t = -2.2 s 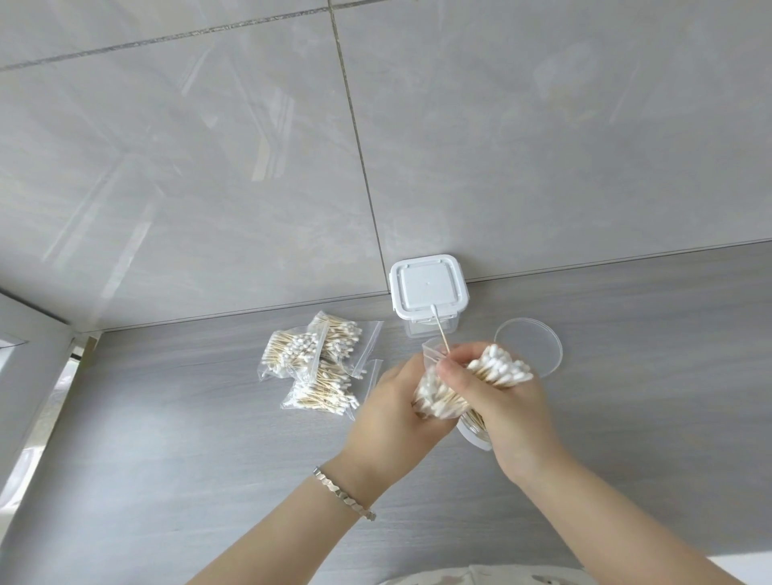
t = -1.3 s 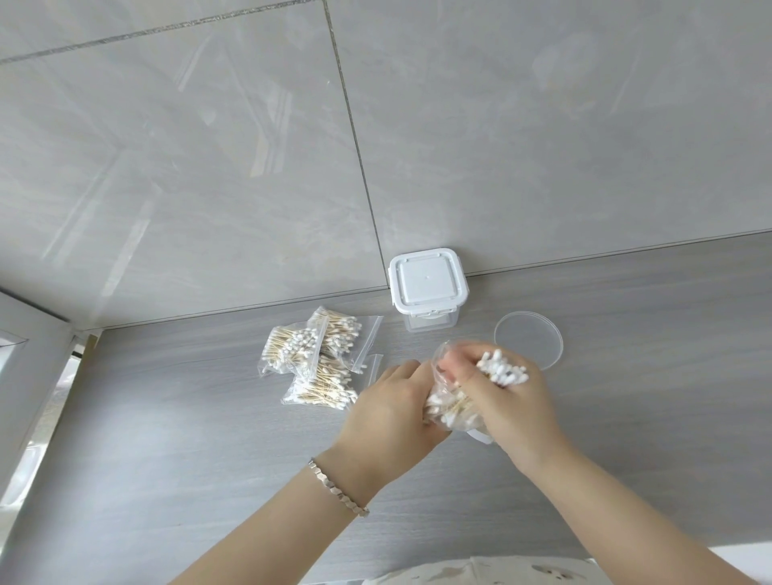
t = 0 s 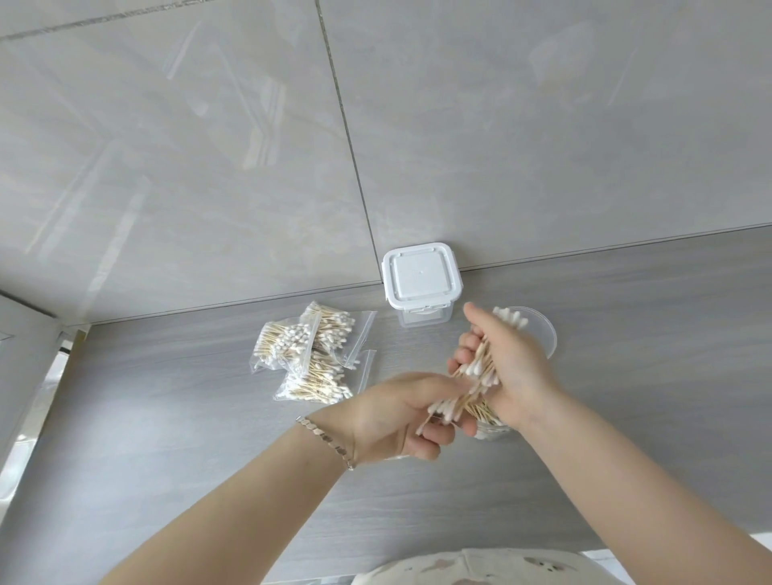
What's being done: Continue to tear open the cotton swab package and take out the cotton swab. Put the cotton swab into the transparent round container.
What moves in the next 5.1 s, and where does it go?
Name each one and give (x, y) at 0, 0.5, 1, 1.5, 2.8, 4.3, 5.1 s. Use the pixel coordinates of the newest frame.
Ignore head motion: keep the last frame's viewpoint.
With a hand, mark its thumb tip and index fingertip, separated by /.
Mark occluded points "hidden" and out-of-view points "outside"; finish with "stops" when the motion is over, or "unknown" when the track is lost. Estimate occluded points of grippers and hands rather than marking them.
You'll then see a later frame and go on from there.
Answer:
bunch of wooden cotton swabs: (480, 365) (480, 383) (468, 378) (461, 360) (448, 352) (477, 388) hidden
left hand: (483, 385)/(482, 406) (475, 409)/(470, 436) (460, 406)/(440, 433) (457, 376)/(460, 404) (397, 332)/(457, 339) (461, 387)/(450, 394) (452, 391)/(445, 392)
right hand: (459, 301)/(478, 331) (491, 300)/(492, 336) (554, 280)/(569, 311) (407, 353)/(433, 370) (396, 354)/(412, 339) (464, 390)/(474, 382) (466, 395)/(471, 401)

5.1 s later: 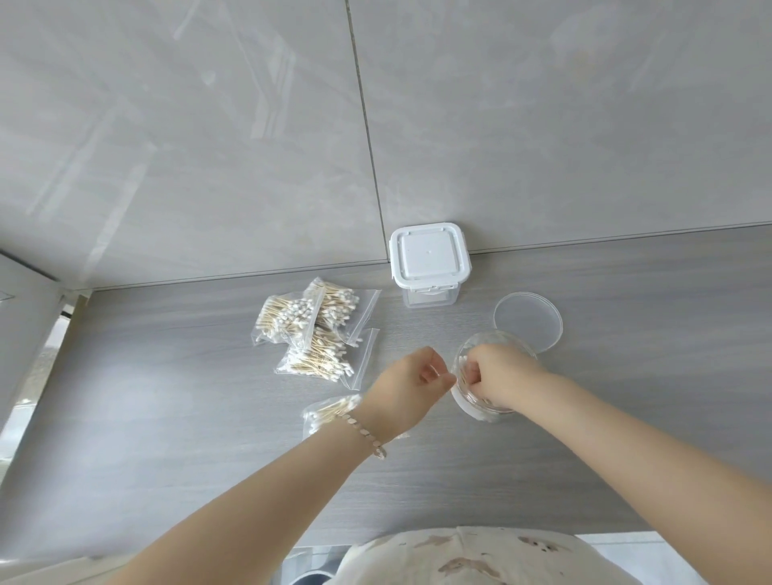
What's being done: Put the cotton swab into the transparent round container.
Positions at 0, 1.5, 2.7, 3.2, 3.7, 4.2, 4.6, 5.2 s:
clear zip bag for cotton swabs: (330, 414) (440, 404) (468, 379) (467, 392) (399, 415) (371, 431) stops
bunch of wooden cotton swabs: hidden (472, 395) (529, 363) (545, 358) (555, 361) (517, 322) (494, 342) (507, 344)
left hand: (455, 372)/(448, 372) (438, 423)/(438, 400) (488, 395)/(490, 356) (465, 410)/(466, 394) (390, 422)/(379, 385) (441, 326)/(488, 336) (460, 327)/(503, 321) (489, 356)/(504, 357)
right hand: (469, 378)/(473, 384) (427, 415)/(435, 387) (468, 345)/(484, 341) (558, 303)/(554, 329) (550, 287)/(552, 312) (467, 277)/(474, 295) (438, 324)/(475, 287) (479, 294)/(502, 286)

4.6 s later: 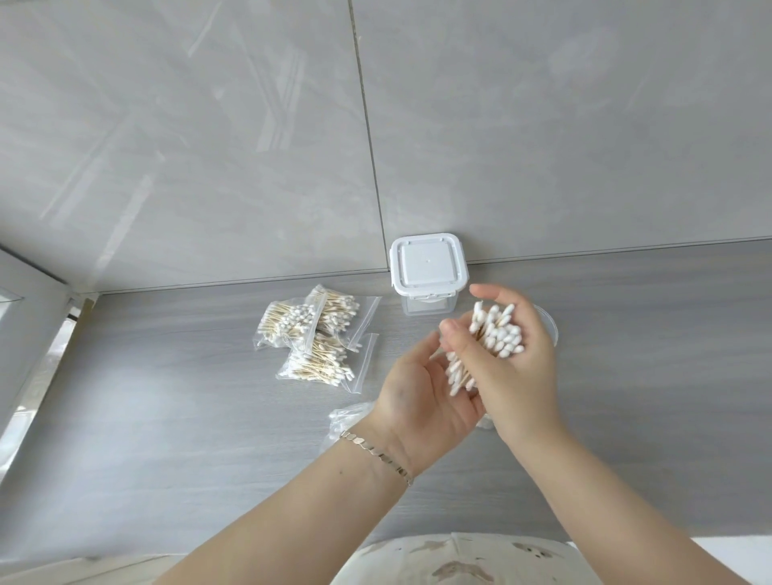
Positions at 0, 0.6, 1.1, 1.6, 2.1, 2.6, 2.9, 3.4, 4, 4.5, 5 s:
clear zip bag for cotton swabs: (346, 421) (346, 421) (346, 421) (346, 421) (346, 421) (346, 421) (346, 421) (346, 421) (346, 421) (405, 415) (430, 401)
bunch of wooden cotton swabs: (486, 343) (499, 347) (460, 502) (460, 512) (471, 461) (464, 507) (485, 460) (477, 379) (479, 381) (493, 373) hidden
left hand: (455, 331)/(497, 326) (483, 359)/(497, 361) (422, 396)/(426, 383) (451, 423)/(481, 437) (414, 389)/(456, 406) (446, 420)/(485, 420) (439, 392)/(468, 392) (463, 372)/(452, 388) (468, 369)/(454, 388) (392, 428)/(398, 383) (409, 430)/(409, 411)
right hand: (434, 326)/(468, 291) (473, 298)/(494, 291) (411, 478)/(420, 454) (408, 519)/(429, 513) (424, 456)/(454, 466) (413, 510)/(434, 512) (436, 453)/(456, 461) (479, 376)/(478, 382) (485, 370)/(485, 351) (437, 415)/(415, 411) (438, 414)/(415, 372)

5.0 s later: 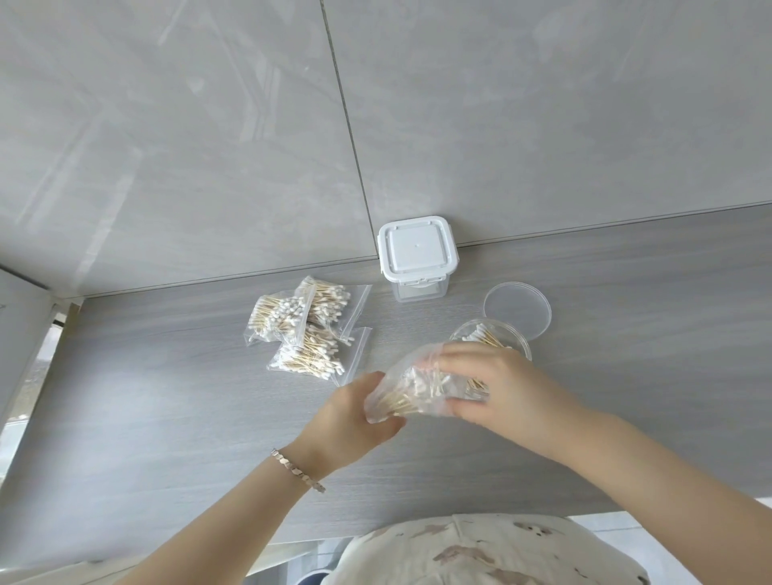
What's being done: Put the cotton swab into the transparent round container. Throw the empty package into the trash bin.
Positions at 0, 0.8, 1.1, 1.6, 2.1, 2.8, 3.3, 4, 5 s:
clear zip bag for cotton swabs: (413, 388) (450, 395) (450, 400) (473, 364) (471, 385) (456, 405) (415, 396) outside hidden
bunch of wooden cotton swabs: hidden (445, 389) (470, 390) (503, 354) (492, 376) (480, 395) (472, 402) (412, 431) outside
left hand: (404, 417)/(403, 398) (433, 417)/(435, 424) (441, 425)/(464, 392) (419, 356)/(424, 370) (436, 371)/(431, 365) (436, 369)/(445, 389) (420, 362)/(420, 387) (221, 584)/(235, 565) outside
right hand: (432, 399)/(406, 359) (443, 415)/(434, 369) (428, 407)/(430, 387) (493, 344)/(495, 344) (460, 361)/(458, 369) (452, 373)/(448, 364) (425, 396)/(434, 391) (380, 424)/(399, 427) outside

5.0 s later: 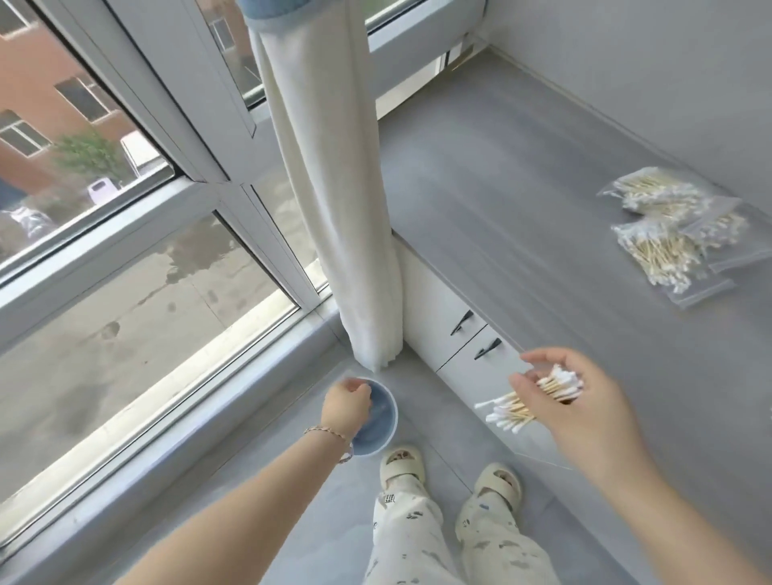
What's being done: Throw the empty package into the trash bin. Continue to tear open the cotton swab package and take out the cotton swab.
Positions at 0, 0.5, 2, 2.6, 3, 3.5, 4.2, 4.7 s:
bunch of wooden cotton swabs: (533, 399) outside outside outside hidden hidden hidden hidden
clear zip bag for cotton swabs: (666, 257) (666, 257) (666, 257) (666, 257) (668, 251) outside outside outside
left hand: (361, 391)/(371, 398) outside outside outside (722, 299)/(714, 266) outside outside outside
right hand: (509, 376)/(519, 362) outside outside outside outside outside outside outside

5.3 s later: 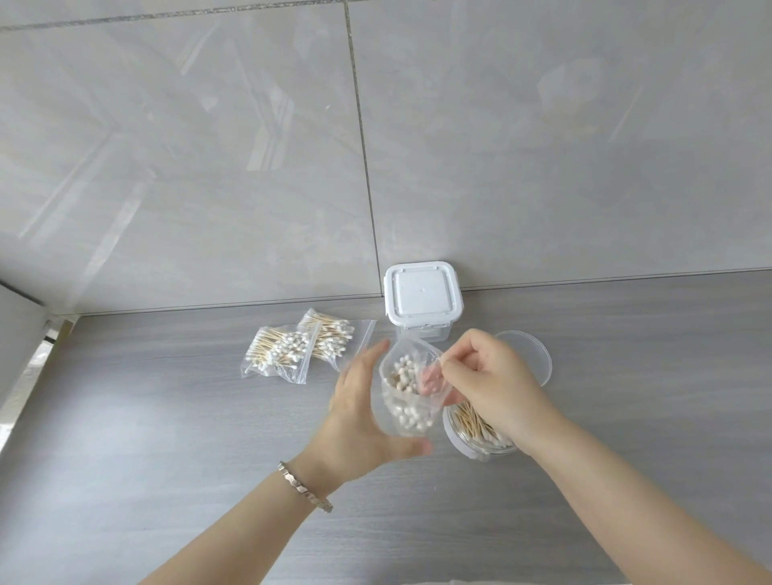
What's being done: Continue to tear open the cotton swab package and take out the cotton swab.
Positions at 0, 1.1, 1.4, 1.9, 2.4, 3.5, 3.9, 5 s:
clear zip bag for cotton swabs: (409, 388) (418, 421) (423, 420) (428, 431) (440, 430) (357, 440) (326, 444) (326, 444)
bunch of wooden cotton swabs: hidden (434, 414) (452, 396) (465, 392) (497, 376) (446, 362) (458, 353) (483, 370)
left hand: (432, 450)/(403, 353) (429, 456)/(430, 400) (416, 454)/(411, 422) (438, 447)/(446, 418) (434, 458)/(432, 437) (353, 471)/(344, 412) (450, 402)/(438, 419) (466, 406)/(463, 376)
right hand: (444, 367)/(443, 370) (419, 437)/(411, 412) (443, 397)/(447, 388) (406, 403)/(423, 376) (486, 327)/(488, 350) (440, 311)/(454, 324) (444, 310)/(453, 334) (447, 352)/(456, 364)

